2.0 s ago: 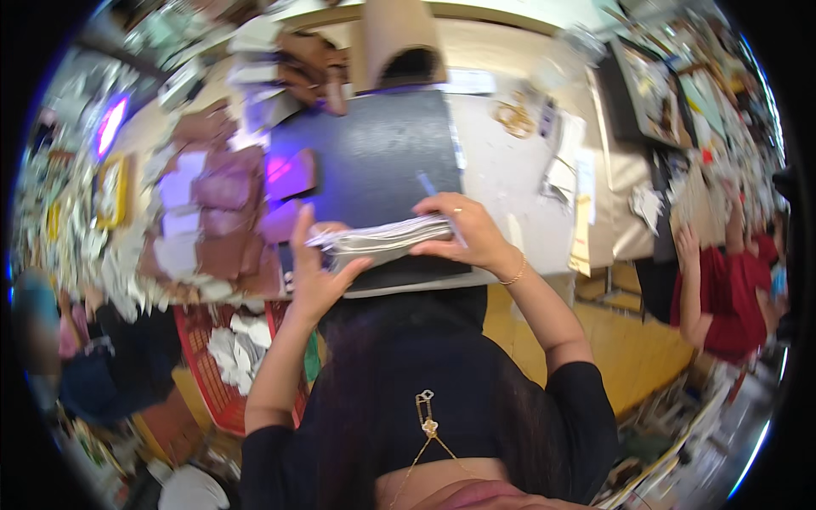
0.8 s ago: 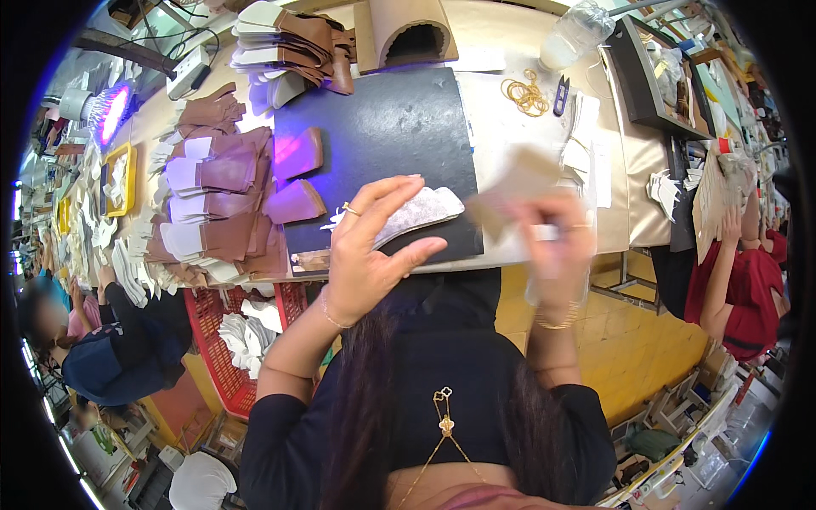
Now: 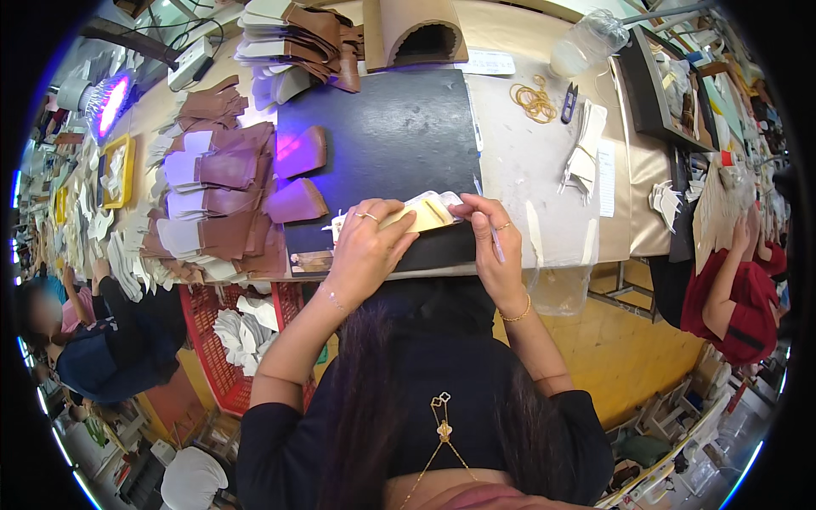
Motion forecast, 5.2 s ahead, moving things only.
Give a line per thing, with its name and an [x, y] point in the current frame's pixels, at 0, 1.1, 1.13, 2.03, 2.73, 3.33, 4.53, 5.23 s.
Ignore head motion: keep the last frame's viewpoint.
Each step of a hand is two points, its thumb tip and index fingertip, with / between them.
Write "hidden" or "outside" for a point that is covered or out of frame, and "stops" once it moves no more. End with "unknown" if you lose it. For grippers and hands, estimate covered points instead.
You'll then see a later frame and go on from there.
thin light-blue marking pen: [495, 237] [484, 247] [483, 246] [450, 198] [460, 147] [434, 170] [510, 202] [496, 221]
pale yellow slotted template: [398, 219] [397, 227] [396, 227] [329, 209] [340, 219] [397, 257] [415, 214] [409, 215]
white leather piece: hidden hidden hidden [386, 223] [391, 158] [382, 205] [395, 140] [395, 140]
left hand: [411, 236]/[411, 217] [420, 236]/[416, 221] [420, 235]/[417, 220] [347, 219]/[335, 203] [344, 238]/[330, 212] [421, 269]/[428, 252] [436, 221]/[436, 205] [438, 221]/[437, 205]
right hand: [476, 212]/[460, 198] [446, 229]/[446, 219] [446, 227]/[445, 218] [432, 218]/[432, 200] [426, 142]/[429, 136] [411, 174]/[411, 165] [486, 178]/[475, 173] [466, 202]/[470, 210]

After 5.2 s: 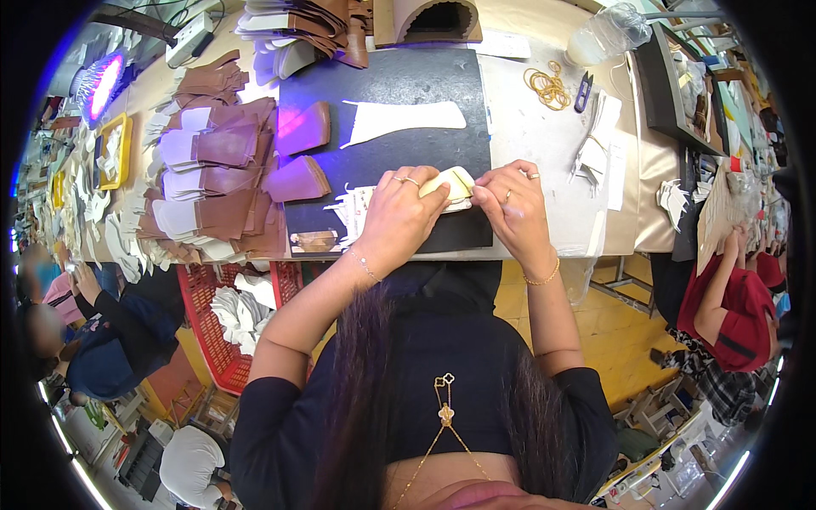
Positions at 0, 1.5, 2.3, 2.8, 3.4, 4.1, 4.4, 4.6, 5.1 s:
thin light-blue marking pen: [505, 208] [510, 129] [501, 208] [491, 207] [461, 189] [459, 194] [454, 189] [436, 184] [434, 190]
pale yellow slotted template: [414, 196] [387, 212] [404, 199] [405, 201] [421, 256] [423, 253] stops
left hand: [445, 204]/[445, 188] [417, 226]/[414, 207] [430, 211]/[431, 195] [431, 211]/[434, 194] [443, 272]/[451, 257] [449, 265]/[458, 250] [447, 268]/[456, 253] stops
right hand: [475, 187]/[479, 195] [476, 129]/[487, 108] [465, 190]/[460, 182] [467, 208]/[466, 200] [452, 194]/[443, 178] [457, 201]/[440, 178] [450, 196]/[432, 172] [428, 200]/[416, 177] [428, 208]/[425, 200]

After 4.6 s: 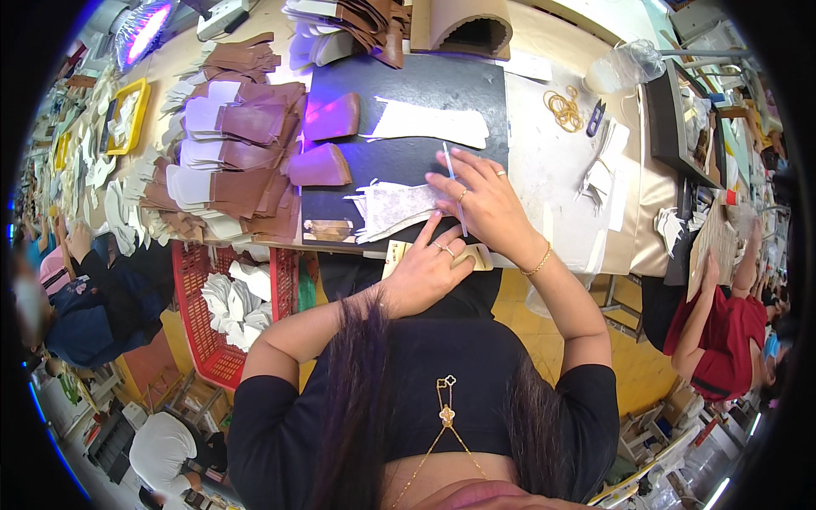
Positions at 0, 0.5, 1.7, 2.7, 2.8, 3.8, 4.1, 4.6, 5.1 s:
thin light-blue marking pen: [454, 187] [452, 192] [492, 94] [541, 186] [537, 197] [473, 186] [457, 183] [431, 168] [492, 134]
pale yellow slotted template: [436, 258] [436, 258] [437, 255] [423, 194] [422, 195] [416, 189] [417, 232] [410, 251] [433, 238]
white leather piece: [412, 203] [406, 195] [417, 100] [429, 124] [429, 124] [429, 124] [429, 124] [429, 124] hidden
white leather piece: hidden hidden [424, 195] [424, 195] [424, 195] [424, 195] [424, 195] [382, 222] [424, 122]
left hand: [456, 273]/[466, 259] [455, 274]/[465, 261] [458, 270]/[461, 256] [442, 207]/[444, 192] [443, 207]/[446, 191] [431, 202]/[434, 189] [430, 244]/[439, 230] [453, 258]/[461, 246] [454, 252]/[458, 235]
right hand: [444, 202]/[436, 178] [444, 210]/[443, 201] [462, 114]/[466, 101] [516, 162]/[514, 146] [508, 171]/[499, 160] [456, 202]/[463, 193] [440, 191]/[443, 168] [422, 209]/[423, 197] [464, 130]/[476, 109]

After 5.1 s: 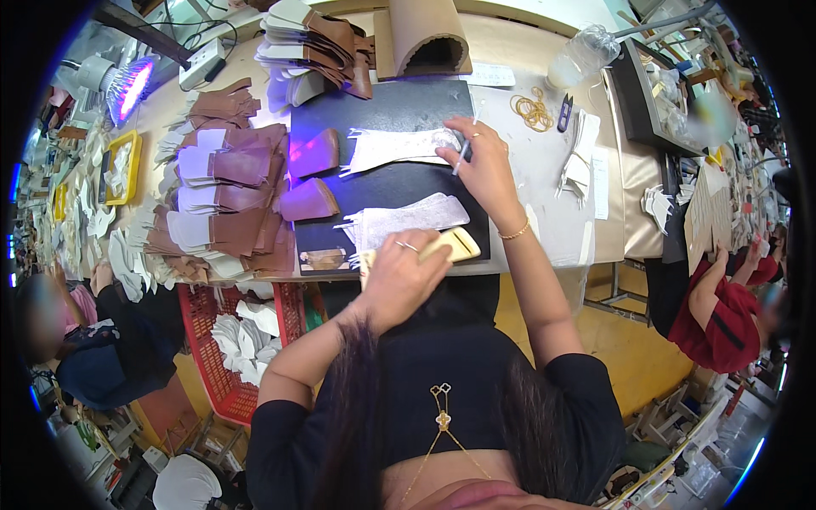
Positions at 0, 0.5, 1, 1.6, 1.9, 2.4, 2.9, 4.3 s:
thin light-blue marking pen: [464, 148] [505, 183] [493, 233] [482, 210] [465, 212] [478, 203] [496, 141] [477, 205]
pale yellow slotted template: [422, 255] [418, 218] [410, 218] [420, 246] [425, 270] [428, 259] [403, 223] [413, 241]
white leather piece: [404, 218] [404, 218] [404, 218] [404, 218] [400, 221] [361, 211] [396, 147] [396, 147]
left hand: [444, 266]/[445, 248] [436, 234]/[436, 219] [438, 232]/[440, 217] [440, 258]/[446, 243] [446, 288]/[455, 269] [446, 274]/[455, 258] [430, 238]/[433, 222] [435, 255]/[438, 240]
right hand: [437, 148]/[446, 126] [485, 165]/[489, 146] [464, 219]/[462, 212] [462, 216]/[459, 194] [448, 221]/[450, 210] [424, 194]/[430, 181] [465, 156]/[475, 133] [458, 215]/[453, 203]

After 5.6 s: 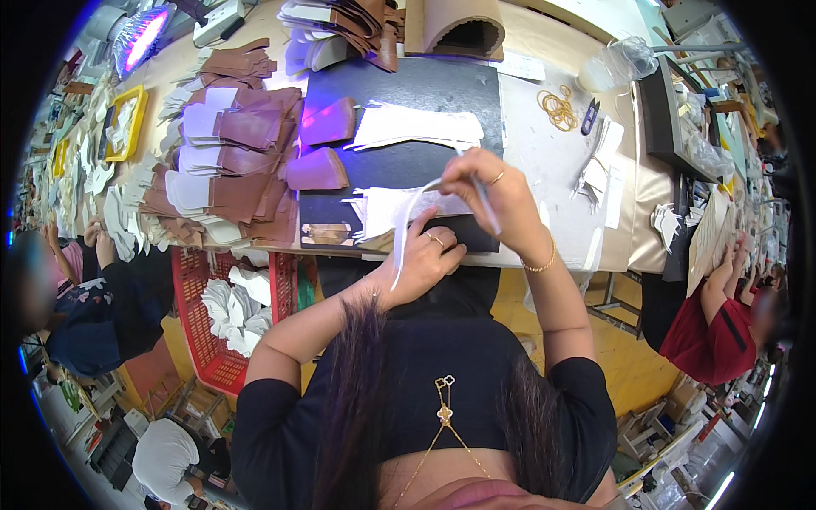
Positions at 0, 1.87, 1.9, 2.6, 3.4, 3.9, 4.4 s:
thin light-blue marking pen: [481, 194] [549, 222] [550, 219] [544, 212] [533, 218] [531, 217] [520, 214]
white leather piece: [405, 217] hidden hidden [400, 132] stops
left hand: [446, 259]/[459, 248] [433, 251]/[446, 240] [434, 250]/[446, 239] [426, 241]/[438, 232] [425, 246]/[437, 242] [425, 245]/[437, 240] [420, 231]/[431, 225]
right hand: [445, 186]/[448, 176] [523, 210]/[526, 194] [522, 209]/[525, 193] [529, 198]/[532, 187] [520, 202]/[522, 192] [519, 202]/[521, 191] [517, 193]/[519, 185]

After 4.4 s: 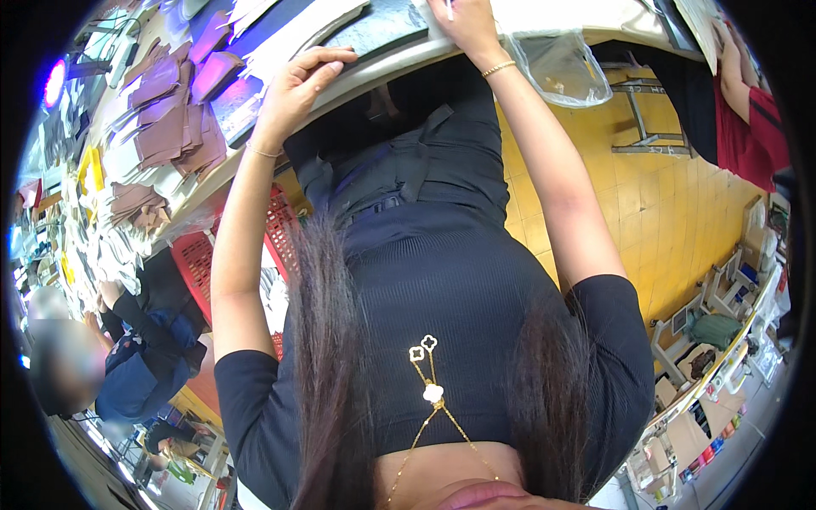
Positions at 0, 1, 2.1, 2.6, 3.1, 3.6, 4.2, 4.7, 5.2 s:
thin light-blue marking pen: [449, 8] [440, 0] [447, 21] [455, 24] [445, 24] [469, 1] outside outside outside
pale yellow slotted template: hidden hidden hidden hidden hidden [444, 132] [305, 39] [314, 43] [322, 43]
left hand: [338, 66]/[351, 58] [337, 58]/[347, 49] [365, 132]/[363, 136] [378, 157]/[376, 160] [387, 141]/[387, 144] [427, 136]/[422, 117] [288, 76]/[287, 45] [337, 53]/[333, 35] [343, 53]/[343, 30]
right hand: outside outside [428, 16]/[426, 5] [435, 22]/[434, 11] [427, 19]/[427, 9] [450, 3]/outside outside outside outside

